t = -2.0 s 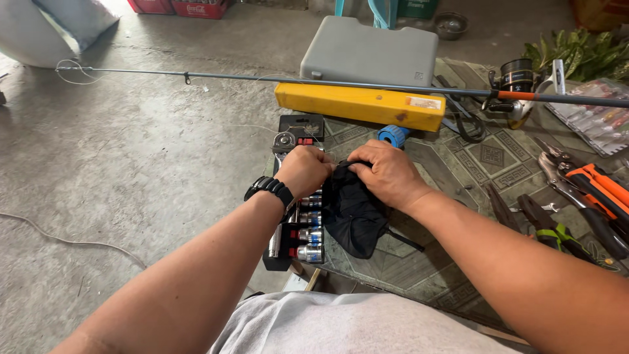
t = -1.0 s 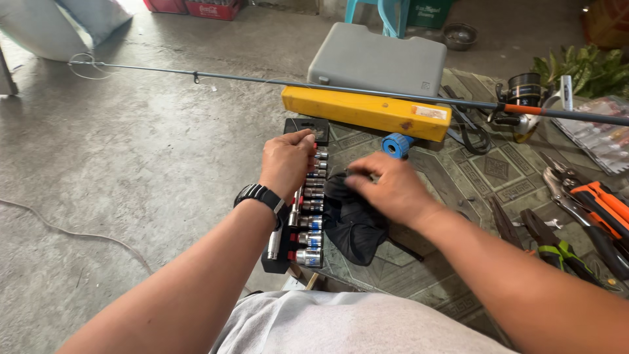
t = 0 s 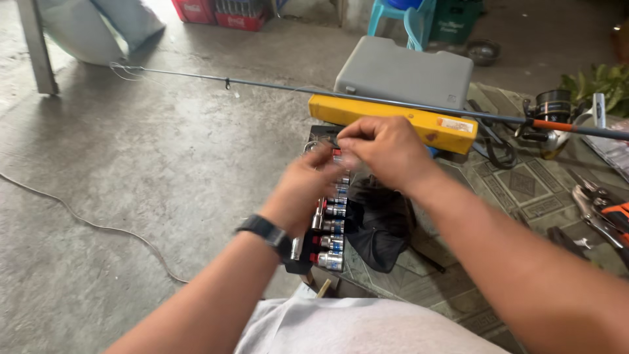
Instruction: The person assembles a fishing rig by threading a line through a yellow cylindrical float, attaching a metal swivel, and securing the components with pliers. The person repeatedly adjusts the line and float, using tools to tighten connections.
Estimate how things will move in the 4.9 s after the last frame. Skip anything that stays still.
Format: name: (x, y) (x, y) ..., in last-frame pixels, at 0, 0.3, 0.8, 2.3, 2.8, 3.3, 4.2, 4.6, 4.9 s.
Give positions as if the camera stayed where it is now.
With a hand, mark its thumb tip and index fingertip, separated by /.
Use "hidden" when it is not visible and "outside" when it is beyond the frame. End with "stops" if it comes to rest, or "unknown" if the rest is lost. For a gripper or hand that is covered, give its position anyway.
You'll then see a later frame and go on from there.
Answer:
thin clear fishing line: (332, 144) (312, 128) (305, 131) (301, 145) (291, 130) (265, 149) (286, 151) (291, 155) (298, 158)
orange and black snips: (611, 209) (611, 209) (611, 209) (395, 191) (301, 113) (279, 113) (348, 185) (342, 189) (342, 187)
left hand: (350, 162)/(348, 152) (302, 129)/(314, 128) (305, 132)/(314, 136) (312, 168)/(310, 154) (307, 163)/(312, 145) (262, 161)/(269, 146) (274, 155)/(278, 135) (280, 156)/(287, 134) (289, 158)/(294, 131)
right hand: (343, 145)/(342, 138) (351, 174)/(354, 150) (570, 308)/(591, 298) (382, 218)/(382, 216) (311, 119)/(322, 143) (300, 145)/(284, 125) (374, 214)/(365, 201) (372, 214)/(355, 198) (371, 212)/(355, 196)

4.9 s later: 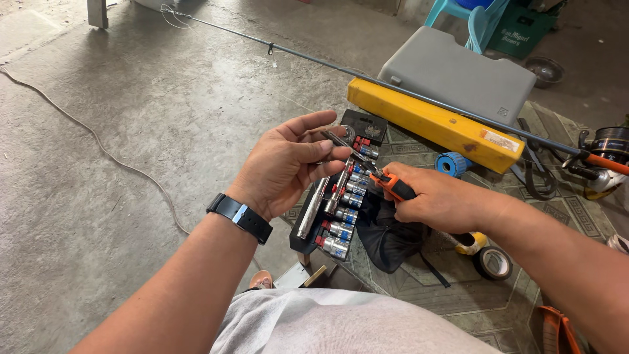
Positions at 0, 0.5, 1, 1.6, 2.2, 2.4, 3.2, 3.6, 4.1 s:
thin clear fishing line: (332, 144) (344, 145) (350, 155) (355, 147) (372, 154) (372, 155) (386, 160) (386, 158) (395, 145)
orange and black snips: (387, 182) (395, 183) (457, 187) (575, 254) (595, 270) stops
yellow and white cylindrical float: (473, 243) (473, 243) (473, 243) (473, 243) (473, 243) (477, 235) (456, 177) (439, 155) (438, 164)
left hand: (324, 141)/(333, 115) (336, 143)/(347, 119) (343, 157)/(351, 131) (354, 148)/(351, 132) (373, 153)/(374, 143) (372, 153)/(375, 145) (382, 159)/(382, 154) (380, 155)/(381, 149) (389, 144)/(389, 139)
right hand: (395, 215)/(381, 195) (396, 216)/(385, 199) (442, 210)/(438, 201) (549, 267)/(586, 255) (481, 250)/(479, 221) (467, 249)/(459, 218) (439, 176)/(419, 166) (444, 142)/(423, 139) (446, 153)/(426, 149)

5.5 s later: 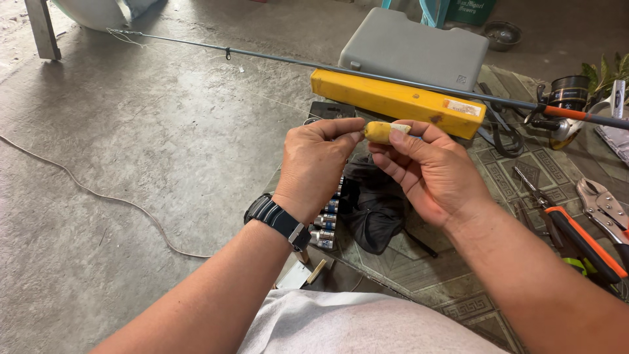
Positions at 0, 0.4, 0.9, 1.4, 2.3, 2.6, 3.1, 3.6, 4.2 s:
thin clear fishing line: (361, 135) (359, 139) (355, 132) (344, 126) (331, 111) (333, 108) (348, 115) (352, 110) (354, 117)
orange and black snips: (564, 222) (564, 222) (564, 222) (564, 222) (564, 222) (564, 222) (547, 226) (558, 212) (530, 159)
yellow and white cylindrical float: (386, 133) (383, 129) (367, 114) (306, 93) (298, 75) (405, 184) (472, 273) stops
left hand: (357, 134)/(363, 124) (356, 137)/(358, 133) (351, 130)/(355, 128) (340, 124)/(340, 128) (323, 112)/(328, 117) (324, 109)/(331, 115) (340, 115)/(345, 116) (343, 112)/(349, 116) (349, 119)/(353, 122)
right hand: (401, 131)/(393, 126) (394, 131)/(393, 124) (392, 124)/(389, 112) (384, 117)/(383, 104) (399, 121)/(400, 112) (424, 196)/(440, 183) (547, 257)/(578, 251) (558, 237)/(582, 240) (474, 198)/(463, 190)

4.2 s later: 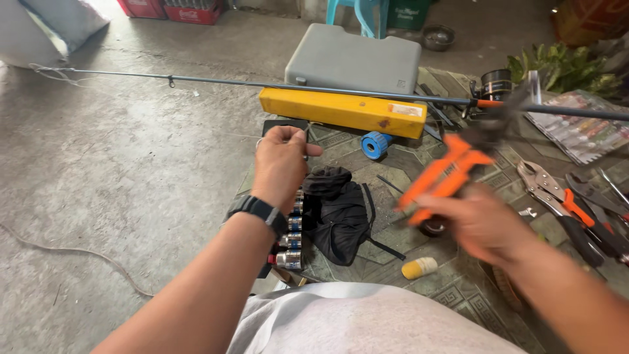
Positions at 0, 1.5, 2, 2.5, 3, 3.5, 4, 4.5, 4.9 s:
thin clear fishing line: (306, 131) (314, 117) (319, 119) (321, 121) (327, 127) (326, 147) (298, 140) (308, 133) (318, 133)
orange and black snips: (460, 162) (364, 186) (369, 180) (375, 181) (541, 206) (452, 180) (354, 143) (445, 158) (520, 185)
left hand: (300, 133)/(305, 135) (307, 118)/(314, 126) (313, 120)/(320, 127) (315, 121)/(323, 128) (319, 129)/(324, 137) (322, 146)/(327, 148) (320, 152)/(313, 154) (306, 133)/(308, 139) (315, 132)/(317, 139)
right hand: (426, 198)/(416, 191) (375, 222)/(365, 213) (371, 210)/(364, 193) (380, 210)/(379, 205) (535, 217)/(530, 219) (454, 183)/(440, 187) (346, 144)/(342, 154) (451, 171)/(456, 179) (511, 196)/(534, 193)

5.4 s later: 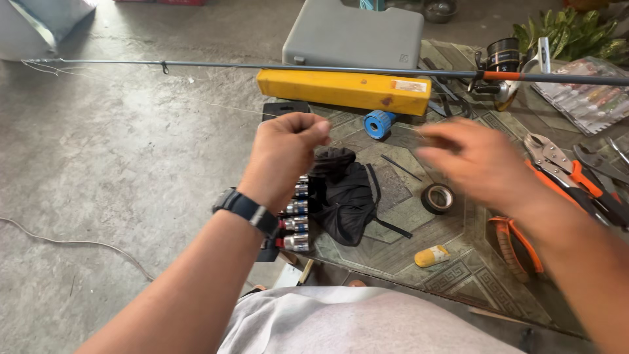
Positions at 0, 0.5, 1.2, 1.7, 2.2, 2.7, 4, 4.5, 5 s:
thin clear fishing line: (332, 125) (305, 132) (304, 141) (284, 127) (264, 106) (291, 128) (345, 148) (346, 140) (357, 135)
yellow and white cylindrical float: (431, 256) (431, 256) (431, 256) (431, 256) (431, 256) (436, 221) (359, 166) (390, 156) (416, 144)
left hand: (324, 124)/(329, 128) (295, 130)/(298, 134) (281, 141)/(280, 144) (272, 132)/(275, 132) (257, 113)/(263, 115) (282, 132)/(287, 128) (339, 150)/(340, 149) (341, 140)/(341, 141) (349, 138)/(350, 141)
right hand: (432, 159)/(430, 138) (339, 123)/(339, 128) (384, 140)/(385, 142) (442, 196)/(458, 178) (447, 218)/(449, 207) (428, 240)/(436, 222) (356, 187)/(356, 151) (380, 173)/(388, 151) (433, 144)/(416, 142)

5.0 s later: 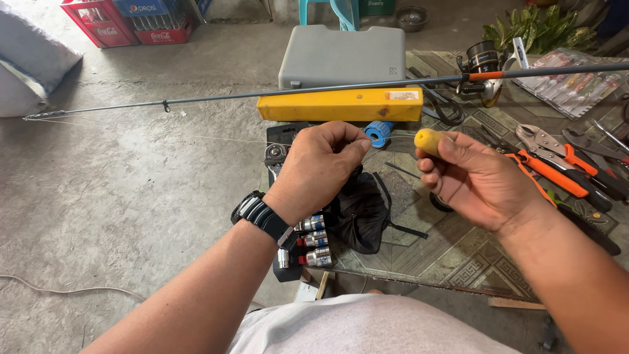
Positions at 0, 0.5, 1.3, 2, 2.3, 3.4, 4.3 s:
thin clear fishing line: (374, 141) (375, 148) (359, 162) (354, 152) (356, 154) (336, 152) (330, 152)
yellow and white cylindrical float: (431, 143) (414, 148) (382, 153) (388, 149) (387, 148) (386, 150) (393, 145)
left hand: (368, 145)/(367, 148) (368, 149)/(369, 150) (354, 163)/(352, 163) (348, 156)/(346, 160) (350, 157)/(350, 161) (334, 152)/(327, 164) (319, 156)/(319, 170)
right hand: (446, 141)/(427, 141) (427, 147)/(415, 138) (396, 157)/(387, 139) (402, 148)/(394, 141) (401, 145)/(392, 141) (398, 151)/(391, 147) (404, 152)/(398, 135)

